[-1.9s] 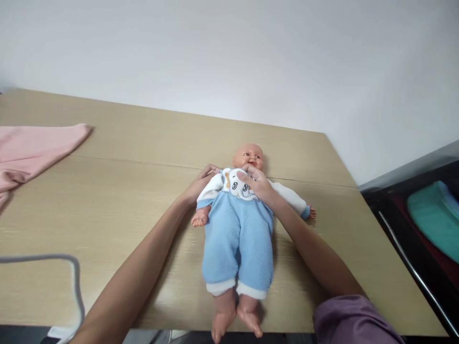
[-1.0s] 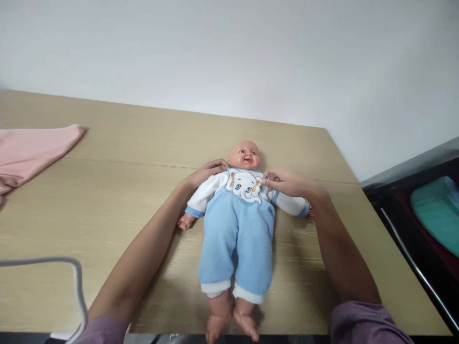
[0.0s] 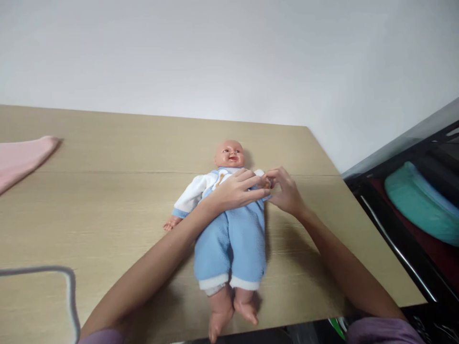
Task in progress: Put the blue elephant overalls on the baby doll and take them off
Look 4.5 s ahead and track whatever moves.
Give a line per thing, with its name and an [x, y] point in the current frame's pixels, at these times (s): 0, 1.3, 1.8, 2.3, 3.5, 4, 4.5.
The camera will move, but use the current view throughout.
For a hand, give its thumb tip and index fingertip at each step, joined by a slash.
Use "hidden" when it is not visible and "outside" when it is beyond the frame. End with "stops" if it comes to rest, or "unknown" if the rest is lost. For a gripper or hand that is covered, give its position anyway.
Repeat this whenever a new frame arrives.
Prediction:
left hand: [264, 196]/[266, 197] [256, 176]/[249, 180] [242, 176]/[245, 167] [239, 176]/[247, 169] [257, 192]/[258, 190] [268, 196]/[268, 179] [262, 178]/[259, 170]

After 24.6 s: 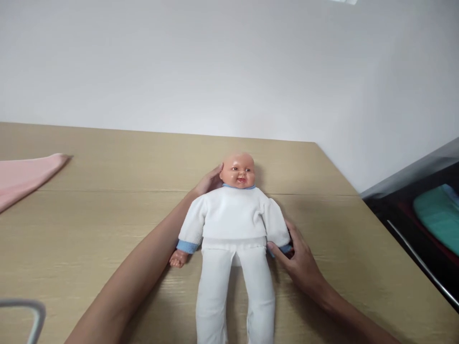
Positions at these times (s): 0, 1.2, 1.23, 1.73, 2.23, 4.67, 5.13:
baby doll: [235, 232] [235, 228] [235, 228] [236, 228] [235, 226] [236, 219] [236, 219]
left hand: [224, 164]/[237, 168] [232, 185]/[226, 158] [233, 185]/[227, 158] [232, 184]/[228, 161] [232, 182]/[228, 160] outside outside
right hand: [271, 241]/[276, 221] [272, 239]/[278, 221] [272, 239]/[278, 222] [272, 239]/[278, 221] [273, 236]/[278, 219] outside outside

